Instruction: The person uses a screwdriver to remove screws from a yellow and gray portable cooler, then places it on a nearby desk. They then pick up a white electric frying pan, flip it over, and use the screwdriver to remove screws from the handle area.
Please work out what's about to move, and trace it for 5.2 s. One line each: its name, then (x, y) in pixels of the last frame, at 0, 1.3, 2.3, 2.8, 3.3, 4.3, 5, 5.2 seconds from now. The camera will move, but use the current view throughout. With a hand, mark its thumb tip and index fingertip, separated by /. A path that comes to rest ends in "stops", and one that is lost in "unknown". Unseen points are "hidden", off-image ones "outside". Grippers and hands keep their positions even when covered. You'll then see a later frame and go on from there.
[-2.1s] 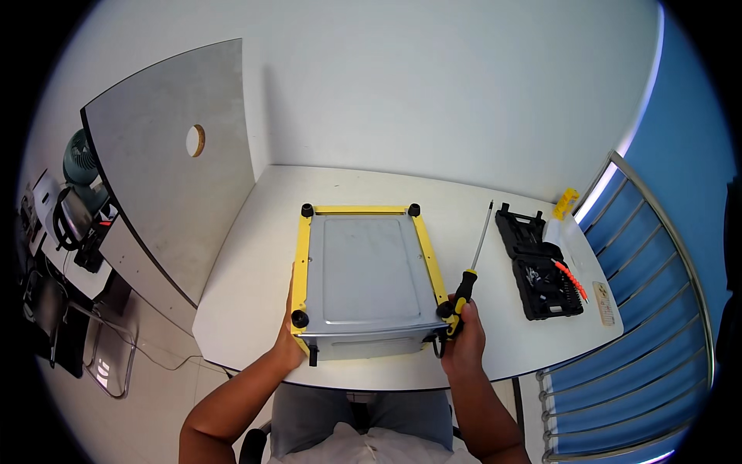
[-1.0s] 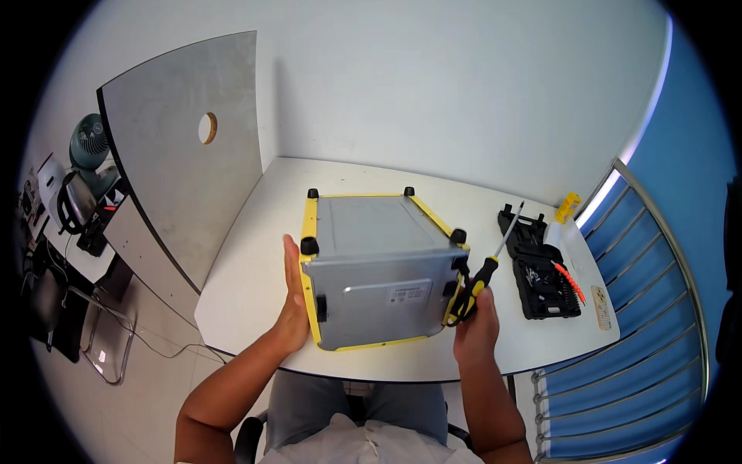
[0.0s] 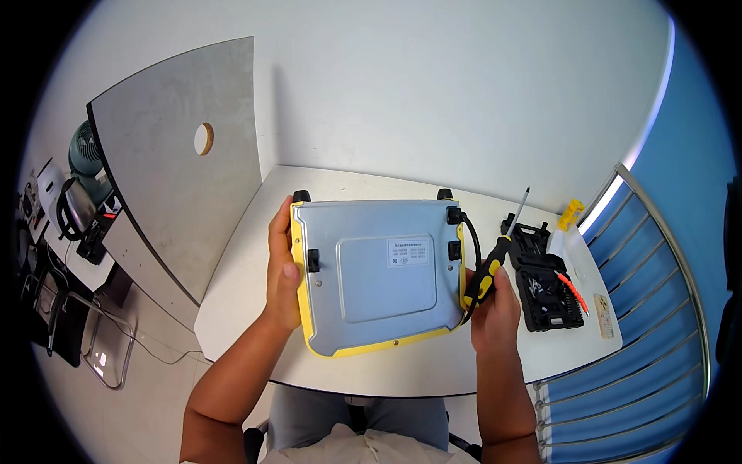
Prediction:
yellow and gray mini toaster oven: (378, 274) (366, 301) (379, 303) (380, 306) (380, 305) (381, 307) stops
black and yellow screwdriver: (499, 248) (501, 283) (509, 295) (510, 297) (503, 304) (522, 355) (497, 378) (512, 375)
left hand: (292, 263)/(296, 201) (246, 260)/(294, 237) (271, 303)/(322, 258) (282, 313)/(302, 228) (320, 329)/(335, 294) (301, 312)/(311, 270) (303, 328)/(309, 284) (314, 325)/(316, 282)
right hand: (502, 269)/(481, 263) (493, 321)/(470, 311) (499, 331)/(480, 313) (494, 338)/(480, 314) (488, 334)/(474, 315) (523, 399)/(523, 379) (517, 418)/(527, 393) (531, 415)/(542, 391)

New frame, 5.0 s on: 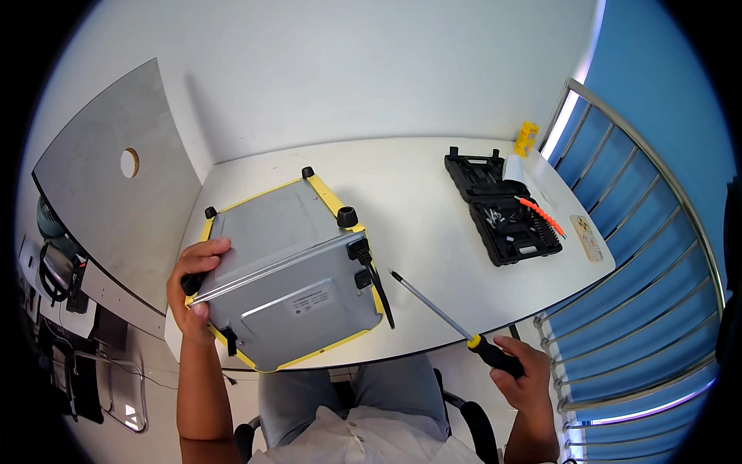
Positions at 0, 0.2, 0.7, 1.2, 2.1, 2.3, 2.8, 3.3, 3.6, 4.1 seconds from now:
yellow and gray mini toaster oven: (286, 273) (287, 270) (293, 261) (288, 264) (290, 265) (291, 266) (301, 260) (304, 263) stops
black and yellow screwdriver: (458, 328) (471, 323) (478, 288) (479, 289) (481, 292) (481, 294) (483, 298) (482, 290) (481, 286) (482, 282)
left hand: (206, 303)/(215, 261) (212, 297)/(219, 258) (225, 278)/(231, 246) (225, 282)/(230, 250) (232, 292)/(235, 258) (242, 298)/(238, 263) (307, 329)/(287, 301) (281, 268)/(281, 216) (313, 275)/(306, 220) (311, 275)/(308, 221)
right hand: (493, 371)/(499, 340) (507, 368)/(513, 336) (527, 338)/(528, 300) (527, 337)/(526, 299) (531, 342)/(531, 303) (529, 347)/(529, 306) (514, 338)/(519, 303) (506, 324)/(509, 299) (514, 310)/(510, 289) (509, 306)/(509, 300)

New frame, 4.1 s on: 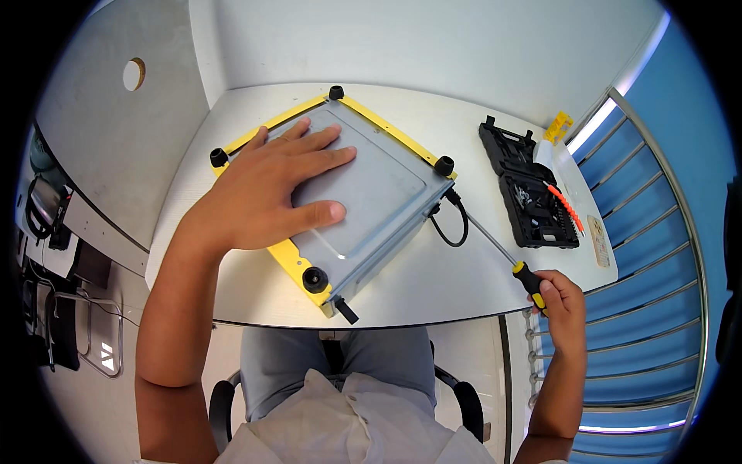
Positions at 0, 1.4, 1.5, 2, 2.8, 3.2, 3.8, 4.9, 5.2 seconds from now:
right hand: (535, 290)/(535, 284) (533, 289)/(547, 275) (536, 284)/(547, 271) (534, 284)/(549, 271) (530, 280)/(543, 261) (529, 285)/(542, 264) (524, 286)/(537, 269) (525, 284)/(536, 269) (522, 284)/(534, 263)

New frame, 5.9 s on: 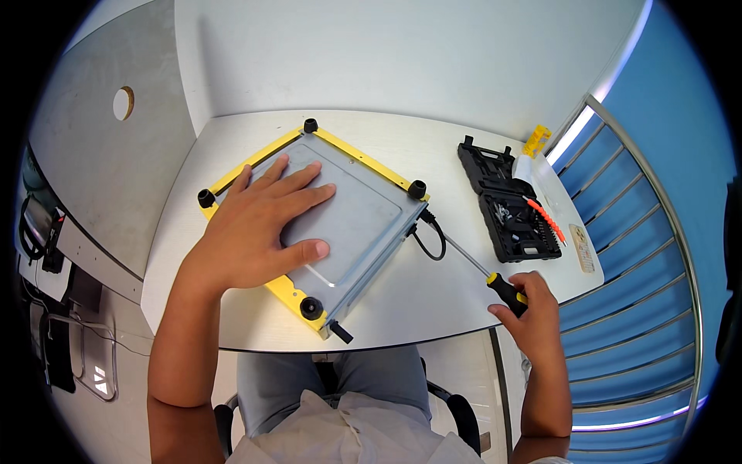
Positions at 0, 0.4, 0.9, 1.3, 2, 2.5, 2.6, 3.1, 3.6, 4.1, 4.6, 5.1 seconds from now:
black and yellow screwdriver: (486, 273) (487, 271) (482, 263) (481, 263) (479, 266) (492, 256) (488, 259) (491, 249) (491, 252) (486, 260) (489, 248) (483, 248)
right hand: (499, 300)/(514, 286) (502, 298)/(511, 286) (495, 288)/(509, 273) (492, 291)/(507, 273) (488, 294)/(498, 282) (506, 279)/(508, 268) (503, 279)/(498, 277) (505, 266)/(517, 250) (508, 276)/(513, 255) (498, 279)/(501, 268) (504, 266)/(513, 247) (500, 279)/(512, 259)

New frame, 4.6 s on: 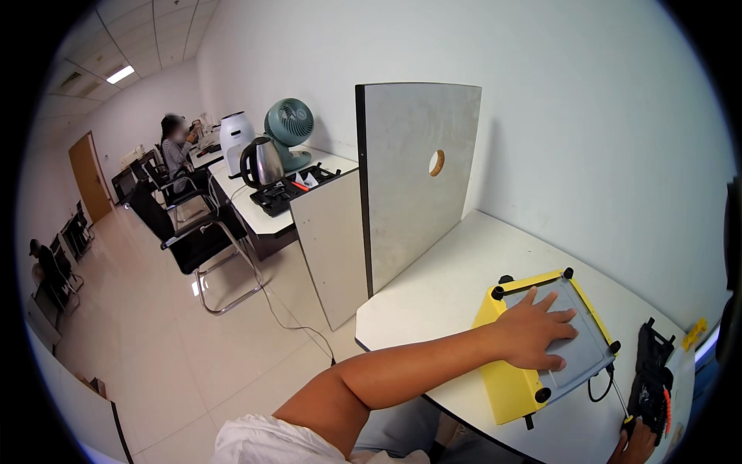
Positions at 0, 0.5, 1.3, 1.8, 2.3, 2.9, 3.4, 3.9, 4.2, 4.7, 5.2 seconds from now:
yellow and gray mini toaster oven: (541, 346) (543, 343) (542, 345) (545, 344) (543, 344) (542, 345) (524, 334) (529, 330) (529, 322) (530, 312) (532, 310)
black and yellow screwdriver: (626, 413) (622, 412) (614, 419) (622, 419) (614, 392) stops
left hand: (557, 364)/(570, 333) (554, 367)/(568, 330) (552, 364)/(566, 330) (555, 361)/(569, 328) (472, 357)/(459, 314) (491, 366)/(496, 362) (469, 375)/(472, 338) (482, 374)/(454, 314) (476, 363)/(463, 300) (480, 352)/(469, 287) (427, 381)/(427, 329)
right hand: (626, 430)/(639, 417) (616, 441)/(633, 427) (616, 436)/(614, 434) (611, 446)/(621, 433) (601, 413)/(613, 399) (605, 349)/(602, 338) (568, 389)/(588, 361) (547, 400)/(576, 371) (533, 399)/(565, 364) (542, 382)/(562, 354) (552, 378)/(572, 345)

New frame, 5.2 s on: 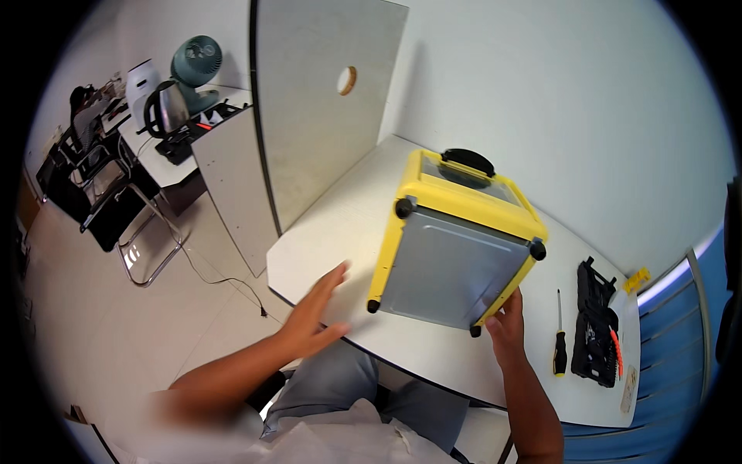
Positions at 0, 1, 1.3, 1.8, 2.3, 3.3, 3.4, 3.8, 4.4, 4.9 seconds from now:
yellow and gray mini toaster oven: (458, 241) (441, 229) (436, 238) (451, 240) (451, 240) (456, 233) (450, 227) (245, 317) (94, 342) (67, 229)
left hand: (349, 329)/(339, 269) (249, 407)/(231, 390) (243, 408)/(227, 394) (227, 440)/(215, 431) (240, 458)/(232, 455) (410, 188)/(385, 210) (392, 199)/(370, 213) (162, 337)/(192, 332) (89, 408)/(105, 381) (52, 261)/(61, 258)
right hand: (490, 318)/(507, 279) (461, 354)/(478, 304) (467, 354)/(470, 313) (495, 325)/(512, 303) (514, 283)/(514, 285) (520, 212)/(495, 207) (517, 212)/(494, 204) (324, 271)/(325, 223) (100, 308)/(97, 237) (84, 207)/(98, 190)

